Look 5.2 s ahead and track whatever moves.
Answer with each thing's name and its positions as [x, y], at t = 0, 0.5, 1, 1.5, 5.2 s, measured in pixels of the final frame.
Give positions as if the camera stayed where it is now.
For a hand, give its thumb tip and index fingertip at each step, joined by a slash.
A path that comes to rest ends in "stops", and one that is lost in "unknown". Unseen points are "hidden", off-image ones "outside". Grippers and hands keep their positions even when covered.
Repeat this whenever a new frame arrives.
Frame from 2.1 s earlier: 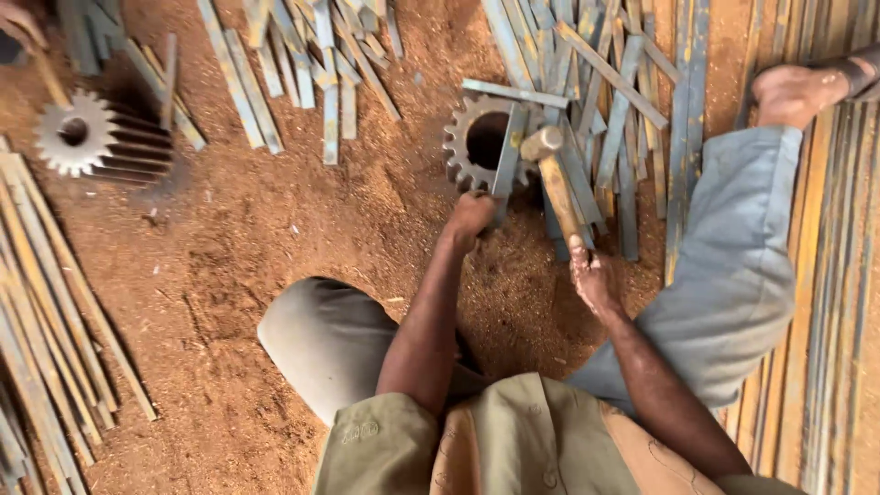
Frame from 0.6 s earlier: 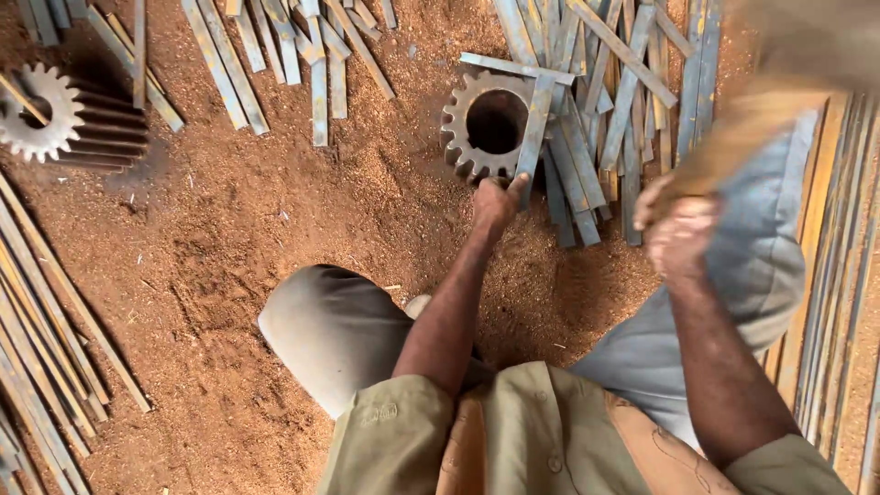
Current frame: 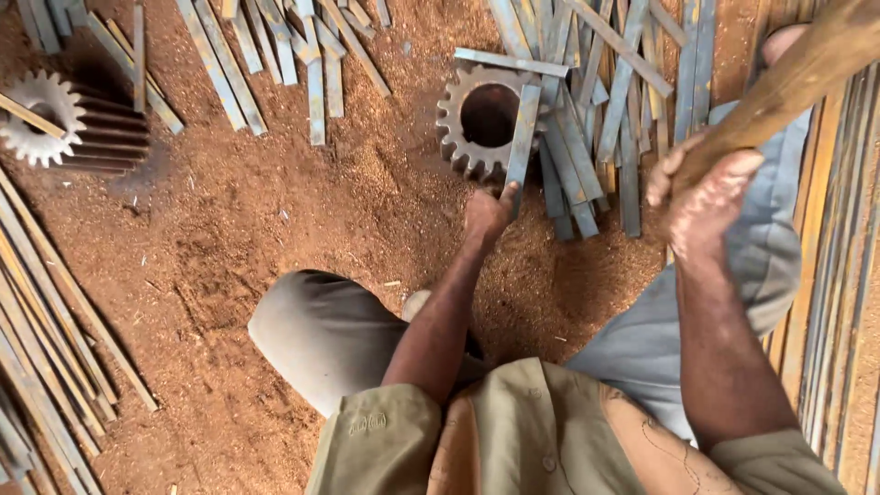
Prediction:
wooden-handled hammer: [797, 76] [650, 65] [566, 92] [543, 165] [504, 180]
flat blue-grey metal strip: [523, 142] [524, 142] [512, 143] [504, 133] [505, 143]
left hand: [516, 182]/[510, 199] [512, 179]/[500, 201] [501, 182]/[495, 206] [497, 171]/[491, 186] unknown
right hand: [739, 159]/[680, 171] [667, 165]/[634, 187] [600, 168]/[601, 168] [561, 228]/[569, 250] [522, 251]/[537, 251]

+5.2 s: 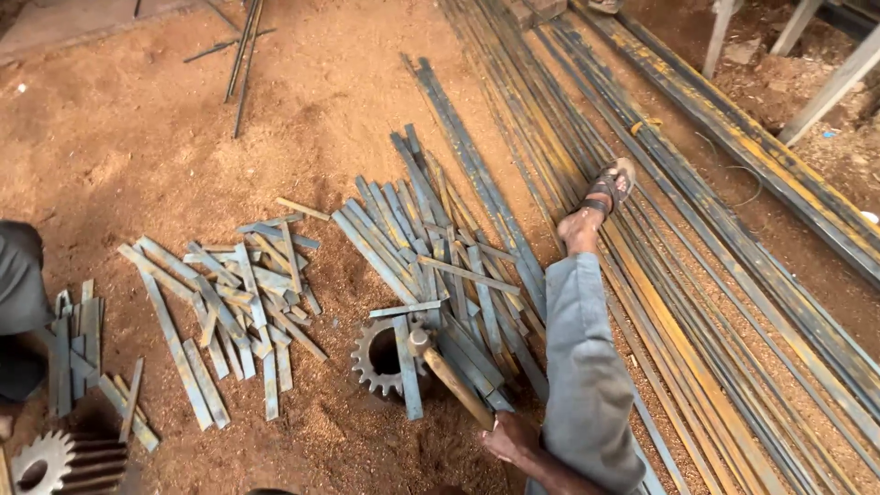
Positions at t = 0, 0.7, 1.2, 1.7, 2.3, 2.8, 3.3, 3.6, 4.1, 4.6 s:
wooden-handled hammer: [445, 374] [455, 343] [461, 349] [477, 354] [490, 228] [478, 323] [485, 345] [485, 311] [486, 278] [475, 299]
flat blue-grey metal strip: [407, 367] [407, 367] [407, 367] [432, 337] [430, 337] [427, 333] [428, 335] [427, 333] [437, 336] [428, 327]
right hand: [483, 433]/[497, 429] [479, 384]/[489, 367] [470, 393]/[492, 363] [488, 399]/[503, 384] [496, 281]/[488, 293] [499, 351]/[510, 371] [504, 379]/[509, 391] [507, 345]/[497, 350] [500, 307]/[503, 334] [502, 335]/[507, 344]

